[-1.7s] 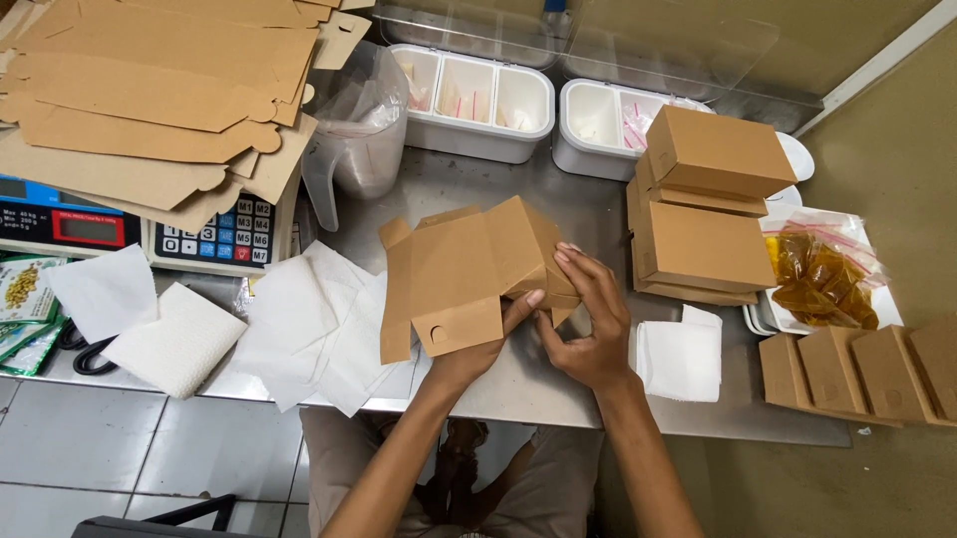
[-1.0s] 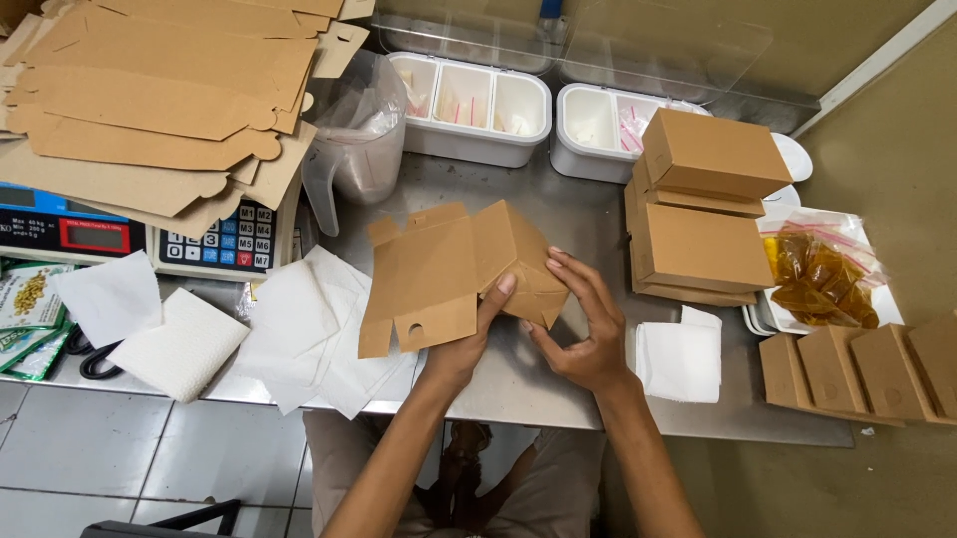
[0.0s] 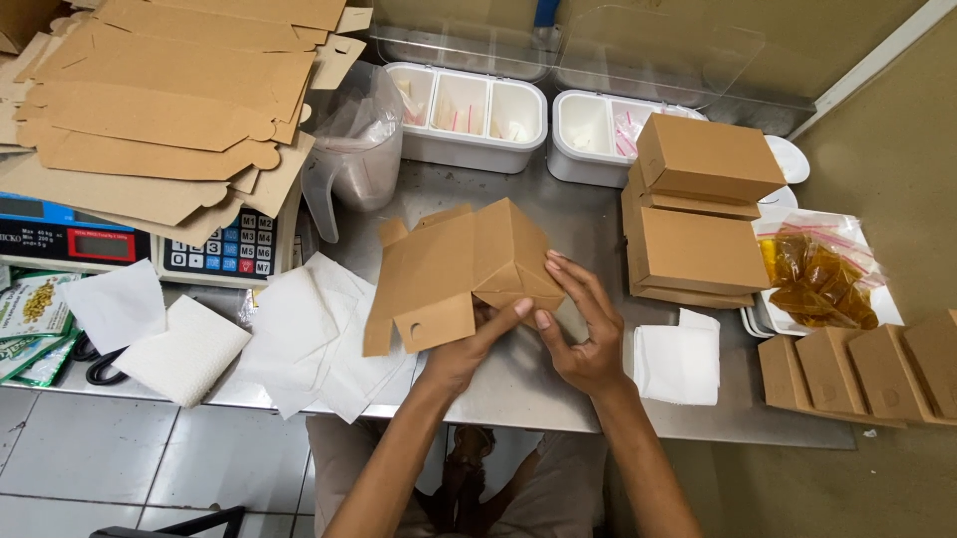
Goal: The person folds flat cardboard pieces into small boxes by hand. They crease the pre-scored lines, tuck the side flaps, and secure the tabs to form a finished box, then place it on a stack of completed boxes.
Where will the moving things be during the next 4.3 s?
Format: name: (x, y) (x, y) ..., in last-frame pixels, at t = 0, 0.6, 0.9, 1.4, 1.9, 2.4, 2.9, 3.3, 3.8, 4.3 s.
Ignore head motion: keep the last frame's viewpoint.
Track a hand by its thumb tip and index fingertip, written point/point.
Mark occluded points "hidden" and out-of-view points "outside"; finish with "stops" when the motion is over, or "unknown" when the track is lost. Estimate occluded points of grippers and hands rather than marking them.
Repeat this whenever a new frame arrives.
left hand: (537, 295)/(518, 275) (545, 292)/(529, 287) (517, 273)/(500, 267) (520, 283)/(493, 262) (528, 317)/(526, 279) (573, 300)/(535, 270) (541, 325)/(526, 314) (543, 308)/(529, 304) (538, 300)/(520, 279) (561, 286)/(545, 277)
right hand: (539, 309)/(548, 263) (522, 316)/(545, 262) (519, 314)/(545, 263) (517, 315)/(542, 268) (524, 312)/(555, 266) (533, 312)/(579, 263) (515, 326)/(555, 275) (516, 320)/(558, 270) (515, 320)/(562, 268) (537, 315)/(586, 260)

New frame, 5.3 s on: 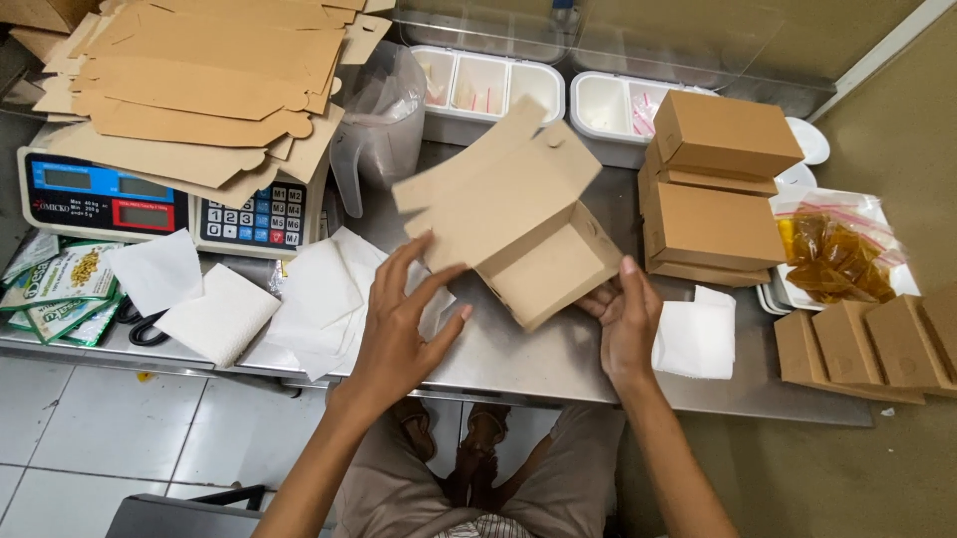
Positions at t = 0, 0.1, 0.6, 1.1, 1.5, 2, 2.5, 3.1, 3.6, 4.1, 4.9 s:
brown cardboard folding box: (520, 221) (516, 222) (526, 281) (529, 277) (518, 291) (502, 288) (485, 295) (483, 298) (478, 298) (480, 298) (491, 295)
left hand: (467, 310)/(466, 270) (468, 299)/(461, 257) (497, 303)/(499, 270) (498, 318)/(509, 289) (545, 323)/(526, 267) (543, 331)/(547, 325) (541, 356)/(534, 360) (543, 357)/(540, 356) (536, 353)/(532, 349) (533, 353)/(533, 347) (516, 367)/(518, 358)
right hand: (631, 261)/(603, 259) (620, 283)/(599, 271) (556, 361)/(561, 354) (608, 279)/(616, 262) (587, 315)/(599, 298) (589, 342)/(592, 326) (578, 355)/(568, 347) (569, 350)/(566, 341) (552, 364)/(552, 343) (545, 390)/(550, 343) (559, 347)/(574, 333)

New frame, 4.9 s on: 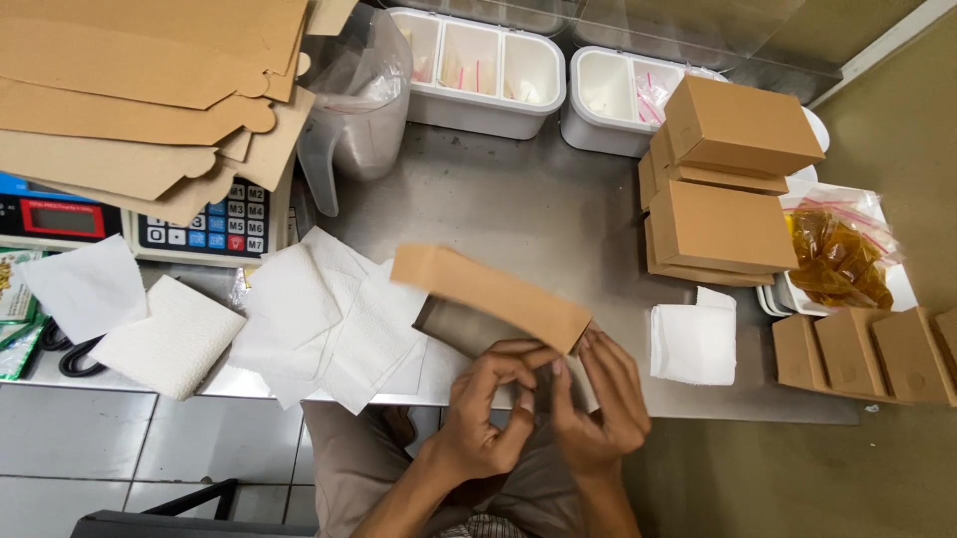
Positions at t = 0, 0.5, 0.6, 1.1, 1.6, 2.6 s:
brown cardboard folding box: (493, 306) (545, 292) (544, 293) (550, 291) (564, 296) (584, 298)
left hand: (526, 392)/(530, 384) (462, 372)/(429, 359) (456, 339)/(420, 304) (456, 316)/(477, 306) (457, 305)/(480, 287) (496, 341)/(490, 314)
right hand: (565, 359)/(583, 346) (633, 276)/(638, 270) (632, 268)/(635, 263) (632, 256)/(631, 249) (613, 273)/(651, 239) (545, 341)/(551, 356)

